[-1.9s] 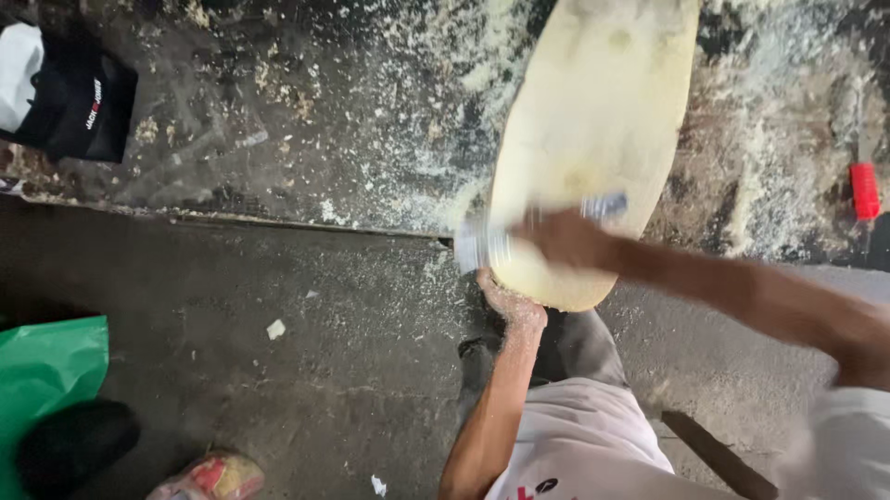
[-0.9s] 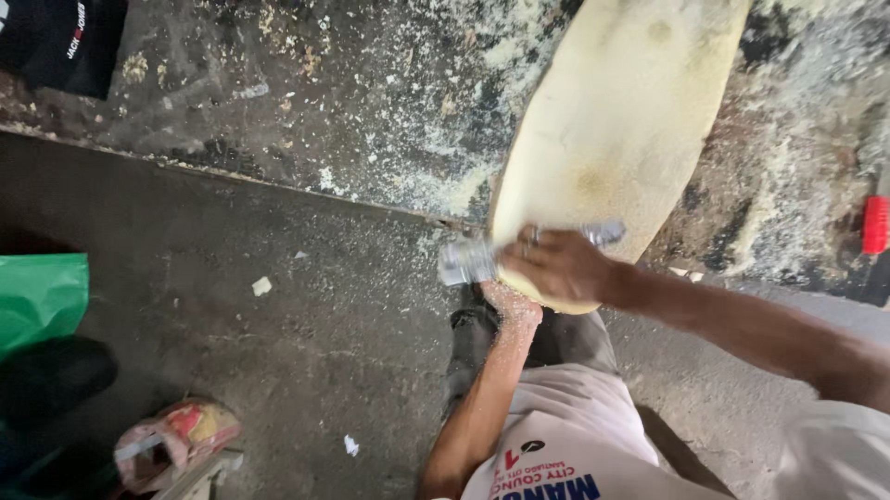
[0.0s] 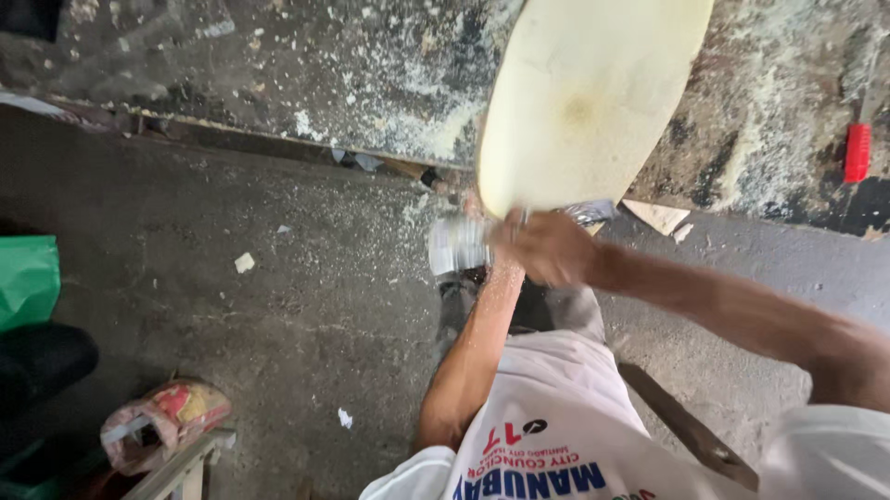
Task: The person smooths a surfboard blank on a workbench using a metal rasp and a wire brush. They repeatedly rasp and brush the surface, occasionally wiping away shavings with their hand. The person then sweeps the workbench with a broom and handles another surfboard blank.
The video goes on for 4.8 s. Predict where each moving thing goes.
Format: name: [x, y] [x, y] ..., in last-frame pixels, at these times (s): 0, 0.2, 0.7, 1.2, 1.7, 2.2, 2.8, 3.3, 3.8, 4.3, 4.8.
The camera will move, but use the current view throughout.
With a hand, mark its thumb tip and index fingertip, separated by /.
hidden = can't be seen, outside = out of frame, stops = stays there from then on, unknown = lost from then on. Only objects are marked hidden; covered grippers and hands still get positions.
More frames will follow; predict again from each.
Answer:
perforated metal rasp: [517, 233] [565, 41] [552, 122] [596, 141] [686, 46] [722, 73] [732, 10] [698, 16] [671, 96] [679, 104] [682, 55]
left hand: [469, 198]/[502, 166] [464, 194]/[496, 167] [466, 192]/[505, 161] [455, 205]/[490, 172] [459, 232]/[484, 190] [458, 228]/[480, 182] [455, 242]/[484, 196] [451, 246]/[480, 203] [449, 243]/[485, 196] [448, 247]/[470, 204] [440, 254]/[460, 210]
right hand: [504, 209]/[490, 190] [543, 33]/[535, 32] [547, 137]/[538, 128] [606, 153]/[595, 139] [653, 26]/[662, 11] [681, 49]/[676, 47] outside [699, 47]/[694, 36] [678, 77]/[675, 99] [692, 79]/[670, 73] [697, 64]/[691, 61]

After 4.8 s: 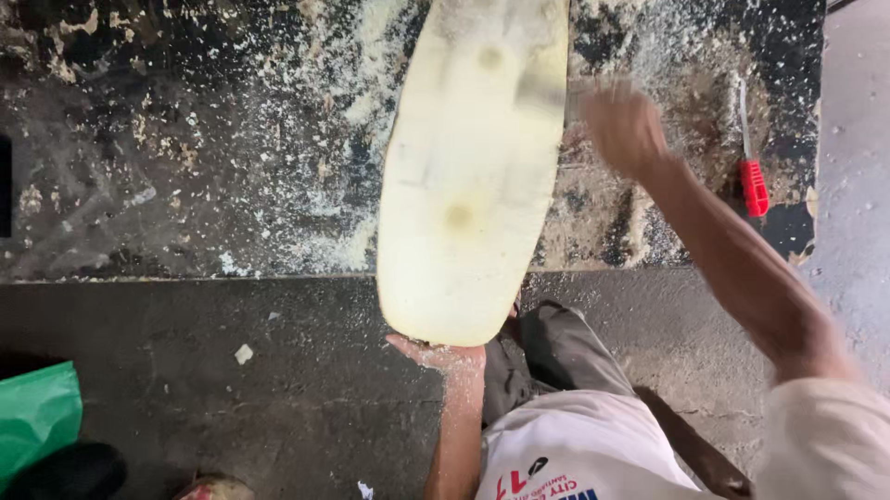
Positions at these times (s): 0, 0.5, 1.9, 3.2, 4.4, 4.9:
perforated metal rasp: [584, 106] [590, 74] [500, 255] [516, 275] [525, 129] [528, 197]
left hand: [389, 342]/[407, 291] [388, 342]/[401, 296] [398, 330]/[411, 283] [402, 330]/[414, 284] [418, 314]/[431, 267] [418, 313]/[428, 271]
right hand: [599, 112]/[596, 108] [597, 80]/[587, 76] [511, 247]/[493, 229] [528, 215]/[497, 186] [516, 152]/[519, 153] [521, 198]/[519, 193]

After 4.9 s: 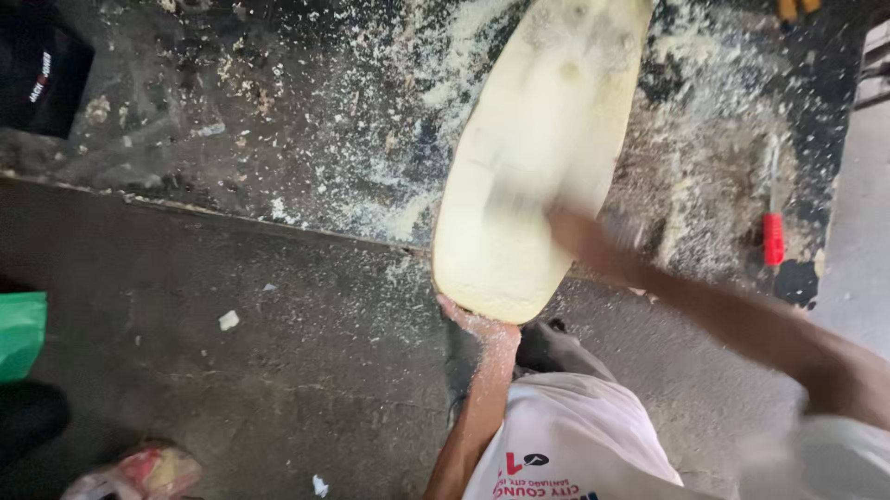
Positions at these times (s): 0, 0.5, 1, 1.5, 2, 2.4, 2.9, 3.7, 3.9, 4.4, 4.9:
perforated metal rasp: [559, 215] [540, 296] [722, 278] [737, 284] [539, 97] [649, 148] [627, 127] [571, 116] [508, 107] [573, 114] [659, 105]
left hand: [437, 301]/[451, 265] [435, 302]/[444, 273] [619, 266]/[632, 215] [630, 202]/[643, 160] [525, 149]/[485, 126] [524, 139]/[483, 120] [523, 137]/[479, 119] [503, 143]/[466, 128] [496, 147]/[462, 130] [494, 149]/[458, 132] [514, 144]/[476, 125]
right hand: [553, 215]/[551, 210] [564, 278]/[543, 274] [750, 277]/[753, 257] [786, 270]/[740, 252] [525, 117]/[515, 93] [629, 149]/[617, 106] [619, 132]/[611, 109] [559, 133]/[550, 104] [502, 117]/[486, 96] [563, 125]/[535, 105] [633, 111]/[621, 94]

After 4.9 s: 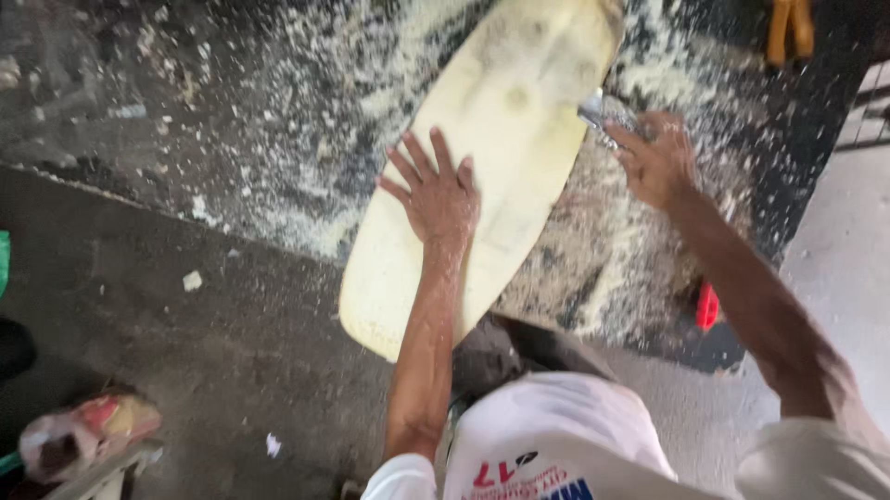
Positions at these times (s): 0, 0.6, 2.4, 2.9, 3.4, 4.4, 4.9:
perforated metal rasp: [629, 132] [728, 184] [520, 238] [536, 213] [515, 191] [442, 267] [461, 227]
left hand: [465, 159]/[430, 131] [589, 222]/[599, 167] [362, 284]/[395, 251] [376, 273]/[408, 242] [385, 267]/[417, 242] [380, 271]/[410, 240] [384, 259]/[420, 240]
right hand: [601, 134]/[591, 114] [713, 208]/[725, 187] [498, 236]/[506, 223] [511, 227]/[517, 231] [483, 203]/[485, 199] [424, 242]/[413, 233] [430, 234]/[417, 224]

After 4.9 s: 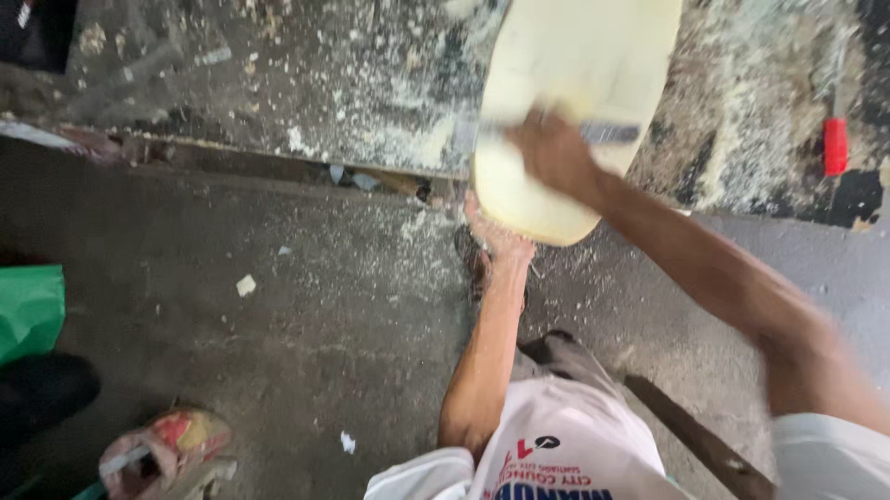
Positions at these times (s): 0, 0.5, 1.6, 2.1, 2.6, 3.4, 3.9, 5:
perforated metal rasp: [548, 135] [537, 152] [542, 97] [537, 181] [541, 180] [548, 153] [560, 88] [677, 252]
left hand: [465, 193]/[495, 172] [467, 195]/[493, 171] [461, 204]/[486, 176] [459, 199]/[483, 168] [461, 197]/[485, 169] [460, 198]/[482, 170] [464, 197]/[486, 171] [556, 237]/[521, 219]
right hand: [516, 149]/[500, 143] [505, 133]/[487, 137] [518, 118]/[494, 103] [519, 164]/[512, 163] [515, 152]/[497, 144] [522, 159]/[498, 155] [518, 120]/[503, 111] [684, 229]/[698, 217]

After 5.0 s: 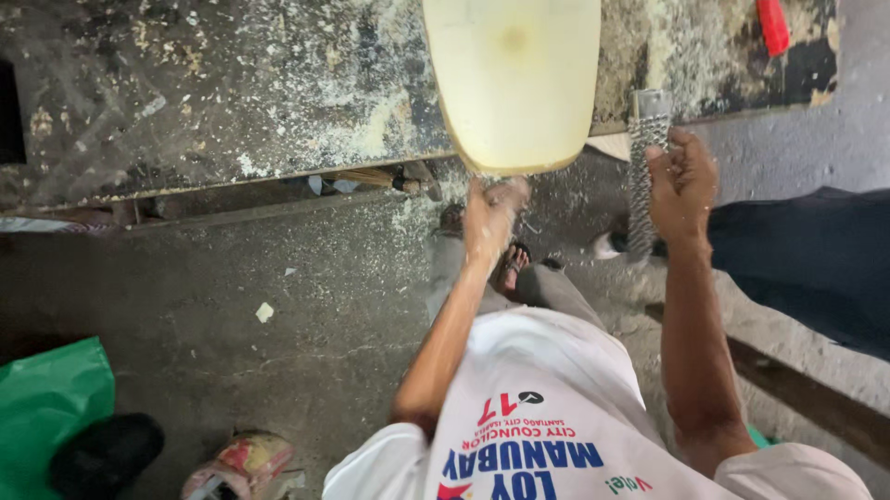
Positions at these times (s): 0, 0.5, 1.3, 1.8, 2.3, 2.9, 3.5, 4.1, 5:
perforated metal rasp: [647, 174] [621, 218] [699, 266] [726, 201] [768, 193] [677, 129] [438, 59] [483, 163] [480, 165]
left hand: [521, 191]/[489, 181] [442, 156]/[407, 125] [556, 145]/[536, 79] [520, 129]/[486, 88] [431, 48]/[353, 57] [230, 309]/[190, 348] [433, 131]/[448, 109] [447, 138]/[466, 117] [440, 137]/[454, 113]
right hand: [647, 149]/[659, 133] [656, 188]/[642, 182] [724, 248]/[726, 221] [734, 163]/[739, 147] [788, 149]/[780, 137] [659, 98]/[655, 73] [433, 92]/[411, 57] [495, 172]/[469, 150] [483, 167]/[464, 138]

